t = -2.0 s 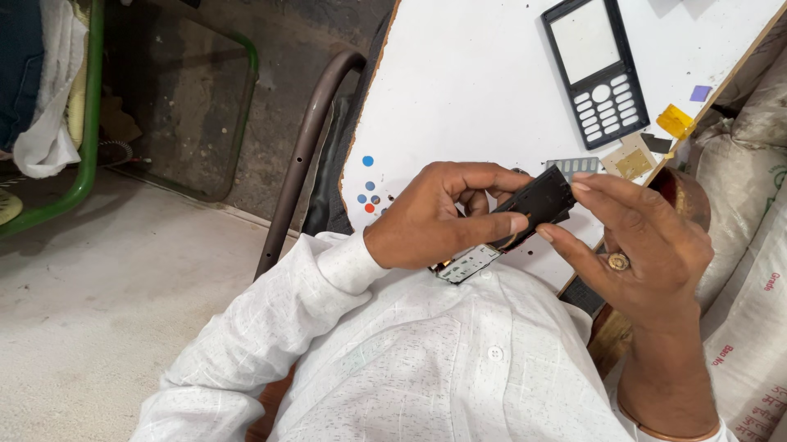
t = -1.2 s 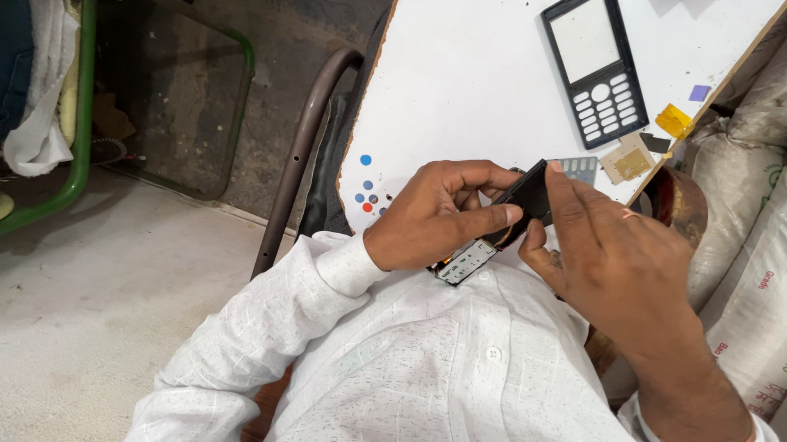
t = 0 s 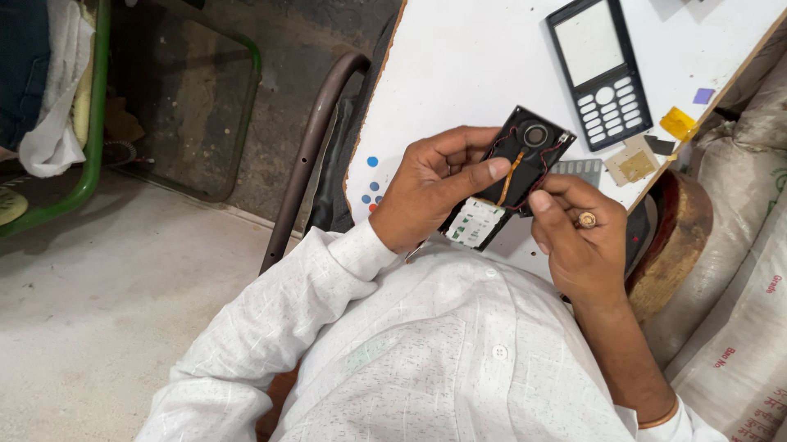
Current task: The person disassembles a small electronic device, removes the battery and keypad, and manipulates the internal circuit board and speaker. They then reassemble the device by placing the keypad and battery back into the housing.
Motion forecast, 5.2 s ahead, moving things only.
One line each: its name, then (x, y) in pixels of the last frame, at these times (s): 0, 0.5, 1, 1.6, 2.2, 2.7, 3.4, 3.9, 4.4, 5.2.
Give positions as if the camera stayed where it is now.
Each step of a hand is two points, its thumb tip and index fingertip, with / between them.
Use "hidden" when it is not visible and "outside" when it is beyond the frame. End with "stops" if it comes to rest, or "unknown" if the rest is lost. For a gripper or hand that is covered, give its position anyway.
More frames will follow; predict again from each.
black phone housing with speaker: (514, 172) (594, 237) outside outside (765, 366) outside (748, 315) (767, 340) (716, 374) (661, 367)
green and white circuit board with ribbon cable: (475, 222) (542, 268) (725, 335) (713, 382) (668, 404) (691, 395) (693, 376) (748, 436) (750, 391) (643, 328)
small LCD screen: hidden hidden (502, 304) (474, 263) (452, 277) (532, 263) (512, 272) stops
left hand: (507, 168)/(522, 138) (491, 238)/(507, 203) (568, 310)/(575, 237) (484, 227)/(567, 283) (463, 246)/(493, 292) (627, 311)/(595, 284) (724, 428)/(678, 343) (754, 431)/(714, 389) outside/(732, 301) (607, 323)/(622, 344)
right hand: (543, 196)/(530, 186) (608, 249)/(600, 248) outside outside outside/(766, 383) outside (762, 367)/(755, 347) outside outside/(764, 377) (729, 375)/(699, 361)

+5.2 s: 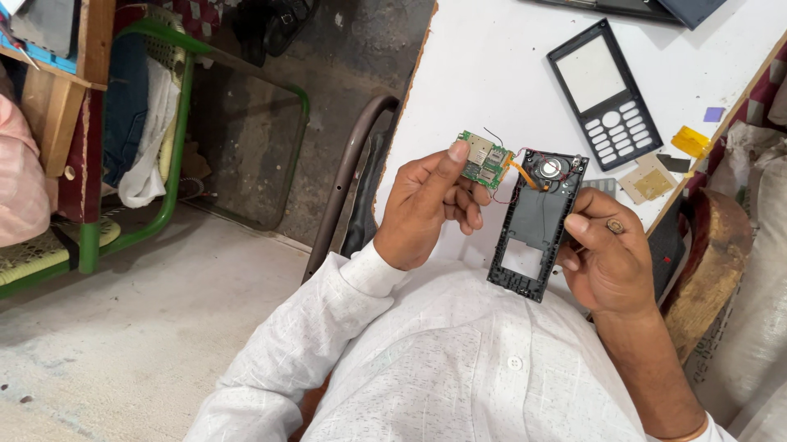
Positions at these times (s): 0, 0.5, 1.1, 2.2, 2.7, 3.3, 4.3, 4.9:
black phone housing with speaker: (537, 222) (527, 224) (526, 228) (525, 222) (515, 223) (498, 232) (523, 207) (517, 204)
green and white circuit board with ribbon cable: (484, 160) (470, 161) (466, 163) (483, 211) (432, 169) (400, 174) (479, 243) (451, 209)
left hand: (453, 148)/(484, 182) (429, 140)/(469, 182) (425, 144)/(461, 185) (448, 206)/(491, 202) (388, 165)/(444, 168) (352, 173)/(415, 168) (461, 257)/(468, 202) (429, 213)/(446, 183)
right hand: (578, 219)/(562, 215) (566, 220)/(550, 216) (562, 225)/(551, 223) (561, 222)/(554, 221) (551, 225)/(538, 222) (536, 235)/(522, 230) (551, 223)/(538, 208) (547, 221)/(531, 207)

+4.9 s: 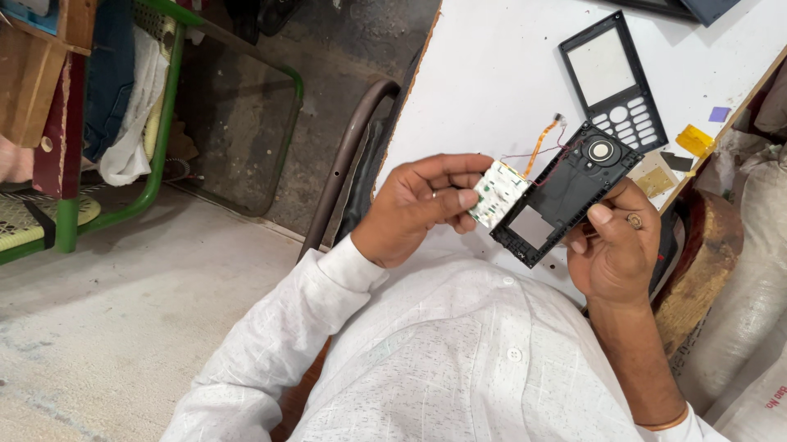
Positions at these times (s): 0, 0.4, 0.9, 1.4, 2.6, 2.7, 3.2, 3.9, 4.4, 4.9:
black phone housing with speaker: (566, 192) (558, 192) (575, 182) (553, 203) (521, 138) (521, 127) (499, 144) (495, 148) (500, 150) (505, 147)
green and white circuit board with ribbon cable: (497, 194) (496, 199) (540, 217) (511, 243) (504, 181) (509, 171) (486, 183) (487, 185) (489, 186) (497, 182)
black plastic speaker cover plate: hidden hidden hidden hidden (545, 180) (551, 168) (522, 177) hidden hidden hidden
left hand: (474, 197)/(491, 165) (473, 197)/(497, 167) (510, 219)/(526, 199) (487, 258)/(490, 248) (486, 165)/(500, 152) (488, 157)/(504, 145) (464, 172)/(486, 149) (465, 218)/(483, 164) (462, 219)/(482, 174) (458, 193)/(482, 168)
right hand: (601, 211)/(581, 195) (592, 204)/(575, 191) (599, 202)/(587, 196) (581, 223)/(568, 208) (527, 192)/(532, 174) (529, 179)/(538, 162) (502, 185)/(510, 169) (502, 181)/(505, 175) (499, 187)/(504, 175) (511, 181)/(514, 174)

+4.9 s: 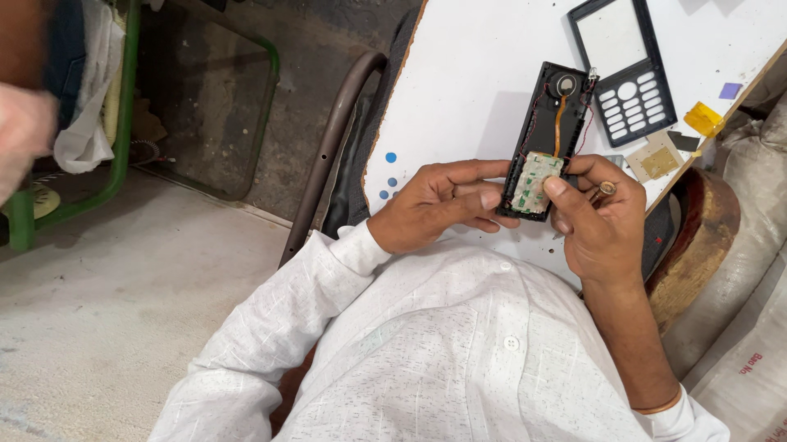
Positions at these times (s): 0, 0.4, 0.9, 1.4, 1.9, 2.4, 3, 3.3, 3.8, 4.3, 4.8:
black phone housing with speaker: (548, 139) (554, 141) (545, 147) (518, 171) (513, 182) (510, 184) (514, 193) (511, 206) (509, 203) (507, 182) (520, 173)
green and white circuit board with ribbon cable: (536, 183) (535, 185) (526, 193) (502, 214) (498, 220) (496, 221) (497, 230) (496, 239) (493, 240) (497, 219) (503, 215)
black plastic speaker cover plate: hidden hidden hidden (546, 212) (540, 219) (534, 225) hidden hidden hidden (540, 216) (550, 206)
left hand: (491, 198)/(517, 166) (497, 207)/(516, 162) (497, 210)/(513, 168) (490, 219)/(492, 199) (485, 237)/(488, 206) (483, 239)/(484, 211) (480, 239)/(488, 213) (480, 253)/(474, 235) (477, 254)/(473, 235) (480, 232)/(484, 204) (499, 210)/(497, 202)
right hand: (554, 181)/(556, 171) (553, 185)/(557, 175) (541, 197)/(551, 187) (516, 215)/(526, 206) (510, 219)/(521, 215) (507, 230)/(520, 228) (503, 241)/(517, 234) (509, 244)/(514, 226) (507, 241)/(515, 232) (520, 240)/(522, 219) (524, 231)/(532, 219)

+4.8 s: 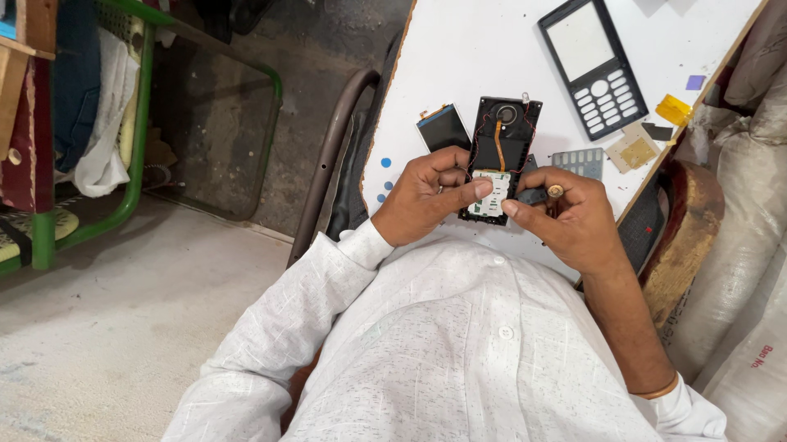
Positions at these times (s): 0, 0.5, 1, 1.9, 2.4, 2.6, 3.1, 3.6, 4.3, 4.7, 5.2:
black phone housing with speaker: (500, 156) (501, 146) (516, 151) (521, 158) (517, 156) stops
green and white circuit board with ribbon cable: (489, 194) (489, 184) (501, 177) (505, 185) (503, 187) stops
black plastic speaker cover plate: (530, 184) (597, 112) (623, 97) (616, 112) (600, 106) (613, 99) (590, 82) stops
left hand: (483, 188)/(483, 182) (487, 178)/(484, 175) (496, 185)/(494, 180) (500, 190)/(498, 186) (501, 189)/(498, 185) (500, 185)/(498, 182) (501, 187)/(501, 181) (498, 189)/(500, 180) (499, 187)/(506, 173) stops
right hand: (509, 208)/(516, 197) (562, 133)/(572, 127) (551, 135)/(581, 111) (571, 136)/(584, 136) (558, 129)/(570, 134) (583, 127)/(589, 120) (558, 112)/(562, 111) (560, 111)/(560, 103) (558, 118)/(564, 110) (560, 109)/(567, 101) (567, 111)/(564, 98)

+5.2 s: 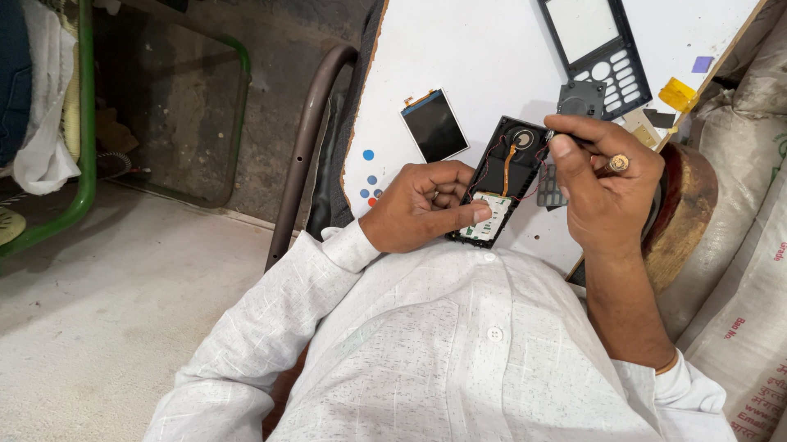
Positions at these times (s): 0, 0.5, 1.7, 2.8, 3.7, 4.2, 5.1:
black plastic speaker cover plate: (580, 106) (581, 112) (577, 100) (586, 94) (559, 133) (563, 131) (549, 132)
left hand: (483, 215)/(492, 197) (485, 221)/(494, 204) (489, 222)/(498, 194) (489, 223)/(499, 192) (494, 221)/(500, 182) (491, 220)/(501, 174) (491, 218)/(501, 162)
right hand: (557, 141)/(554, 124) (550, 152)/(555, 135) (544, 161)/(550, 127) (555, 154)/(565, 115) (508, 166)/(530, 155) (526, 159)/(533, 157) (513, 159)/(516, 142)

